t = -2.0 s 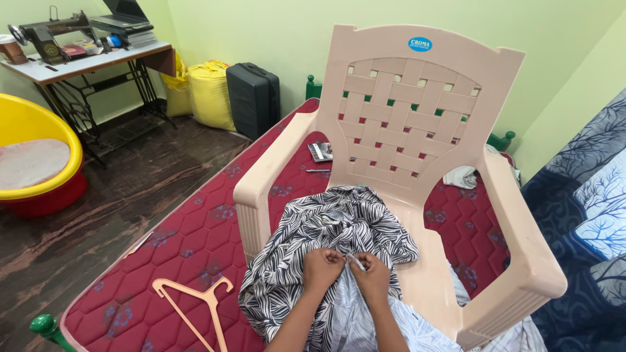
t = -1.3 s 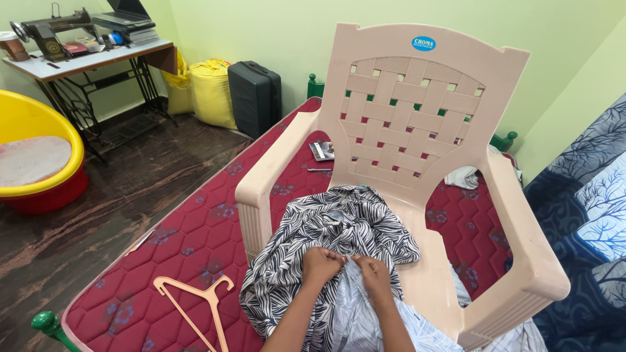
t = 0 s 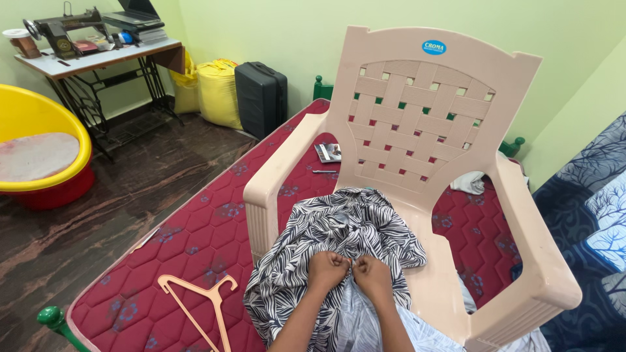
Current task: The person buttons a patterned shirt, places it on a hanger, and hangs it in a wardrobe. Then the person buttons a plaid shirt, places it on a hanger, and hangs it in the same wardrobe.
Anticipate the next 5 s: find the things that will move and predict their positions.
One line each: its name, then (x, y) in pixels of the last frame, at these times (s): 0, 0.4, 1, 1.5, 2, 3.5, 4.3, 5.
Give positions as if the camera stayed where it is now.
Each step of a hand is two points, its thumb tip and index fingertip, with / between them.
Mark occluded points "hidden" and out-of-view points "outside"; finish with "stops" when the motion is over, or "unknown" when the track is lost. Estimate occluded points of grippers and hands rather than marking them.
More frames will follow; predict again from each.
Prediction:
left hand: (349, 262)/(346, 264) (351, 262)/(346, 265) (350, 263)/(346, 263) (351, 260)/(345, 265) (349, 260)/(344, 264) (341, 247)/(339, 238) (331, 255)/(326, 251) (349, 252)/(348, 249)

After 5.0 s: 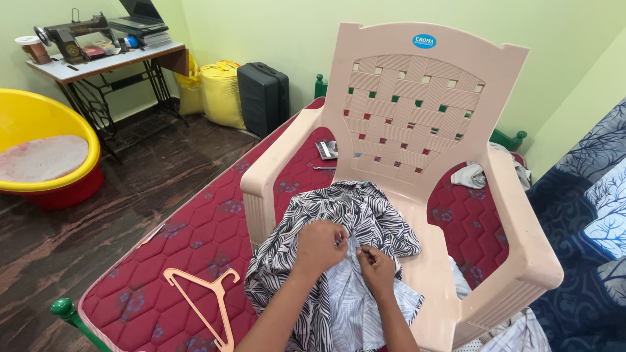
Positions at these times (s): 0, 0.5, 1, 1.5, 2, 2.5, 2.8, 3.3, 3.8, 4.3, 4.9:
left hand: (343, 244)/(343, 240) (330, 248)/(330, 250) (342, 248)/(340, 250) (340, 251)/(340, 252) (341, 253)/(342, 252) (346, 253)/(339, 254) (343, 248)/(339, 254) (347, 226)/(343, 231) (354, 239)/(337, 219) (327, 251)/(334, 242) (331, 246)/(325, 242)
right hand: (358, 251)/(360, 249) (354, 255)/(355, 256) (349, 249)/(352, 250) (349, 252)/(347, 251) (355, 252)/(350, 255) (345, 255)/(349, 253) (345, 257)/(346, 255) (355, 269)/(364, 260) (358, 261)/(362, 255) (364, 255)/(364, 256) (362, 256)/(364, 257)

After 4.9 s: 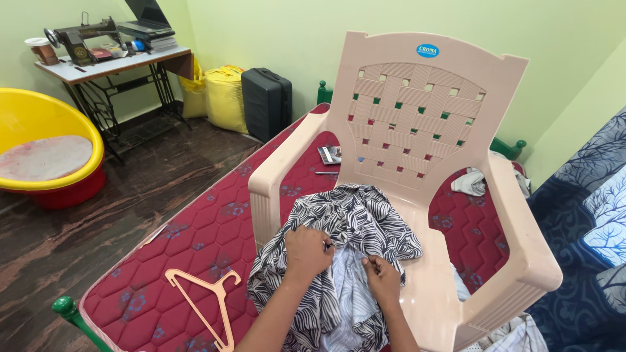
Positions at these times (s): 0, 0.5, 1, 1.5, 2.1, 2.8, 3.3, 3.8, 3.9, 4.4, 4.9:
left hand: (334, 250)/(327, 245) (322, 258)/(317, 256) (346, 249)/(338, 252) (348, 263)/(342, 265) (347, 264)/(343, 263) (344, 268)/(344, 266) (347, 261)/(342, 265) (346, 261)/(344, 265) (348, 264)/(346, 266) (359, 228)/(355, 216) (359, 245)/(358, 212)
right hand: (364, 260)/(366, 262) (362, 262)/(365, 260) (360, 264)/(364, 263) (357, 265)/(362, 265) (354, 266)/(353, 263) (354, 269)/(353, 267) (349, 271)/(351, 268) (355, 268)/(353, 270) (356, 267)/(353, 268) (343, 289)/(350, 292) (374, 243)/(378, 246)

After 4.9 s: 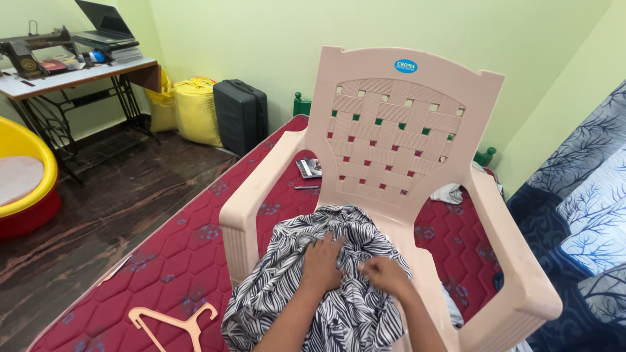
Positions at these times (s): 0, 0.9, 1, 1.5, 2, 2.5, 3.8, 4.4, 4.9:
black and white leaf-patterned shirt: (318, 279) (324, 273) (329, 273) (364, 286) (366, 321) outside hidden hidden hidden
teal plastic hanger: hidden (357, 210) (363, 203) (399, 185) (424, 191) (343, 131) hidden hidden hidden
left hand: (345, 274)/(343, 237) (344, 273)/(342, 251) (339, 272)/(346, 254) (351, 215)/(324, 171) (343, 211)/(334, 193) (216, 232)/(195, 189) unknown
right hand: (360, 269)/(364, 271) (373, 238)/(378, 231) (380, 232)/(386, 224) (433, 228)/(431, 206) (438, 244)/(435, 219) (412, 210)/(415, 190) unknown

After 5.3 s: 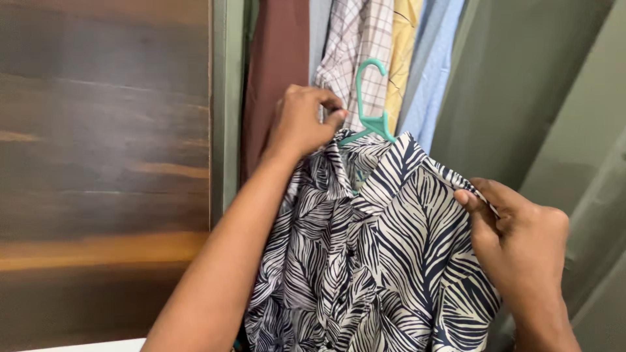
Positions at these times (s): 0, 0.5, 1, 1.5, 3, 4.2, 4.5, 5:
black and white leaf-patterned shirt: (377, 249) (351, 206) (344, 184) (329, 149) (334, 144) (348, 162) (353, 164) (329, 155)
teal plastic hanger: (375, 124) (342, 95) (333, 71) (311, 1) (317, 15) (325, 49) (325, 57) (315, 36)
maroon shirt: (274, 73) (269, 64) (254, 16) (258, 18) (257, 80) (257, 91) (245, 90) (212, 88)
light grey shirt: (319, 34) (309, 18) (277, 34) (272, 25) hidden (280, 157) (265, 52) (247, 67)
left hand: (341, 115)/(337, 106) (313, 95)/(325, 65) (268, 94)/(266, 66) (272, 89)/(264, 73) (291, 28)/(290, 24) (293, 63)/(294, 54) (283, 91)/(300, 68) (236, 120)/(237, 107)
right hand: (465, 195)/(474, 183) (416, 147)/(427, 140) (390, 111)/(400, 111) (354, 20)/(364, 30) (360, 15)/(361, 20) (365, 49)/(370, 49) (366, 50)/(371, 49) (357, 37)/(363, 44)

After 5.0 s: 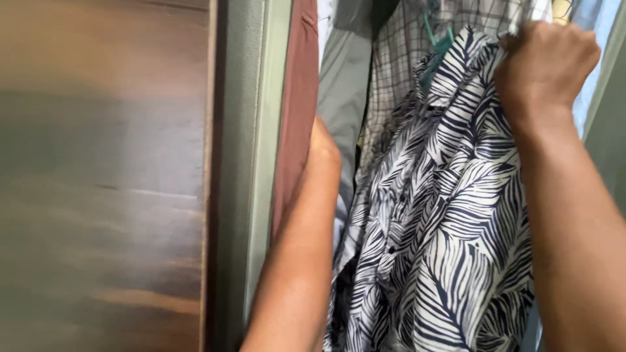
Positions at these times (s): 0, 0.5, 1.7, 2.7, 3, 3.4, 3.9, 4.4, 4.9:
black and white leaf-patterned shirt: (445, 205) (432, 179) (439, 151) (442, 163) (447, 170) (460, 177) (479, 195) (496, 225) (466, 166)
teal plastic hanger: (441, 43) (424, 4) outside hidden hidden hidden hidden hidden hidden
maroon shirt: (296, 108) (323, 101) (362, 81) (365, 98) (362, 94) (363, 92) (380, 101) (412, 136) (412, 136)
light grey shirt: (342, 88) (370, 29) outside outside outside outside outside (515, 46) (515, 46)
left hand: (319, 145)/(321, 130) (349, 131)/(352, 117) (430, 37)/outside (434, 31)/outside (440, 24)/outside (456, 13)/outside (486, 50)/outside (532, 112)/(529, 56) (572, 147)/(591, 88)
right hand: (512, 40)/(523, 51) (485, 6)/(493, 13) outside outside outside outside (509, 50)/(547, 23) (545, 122)/(561, 113) outside

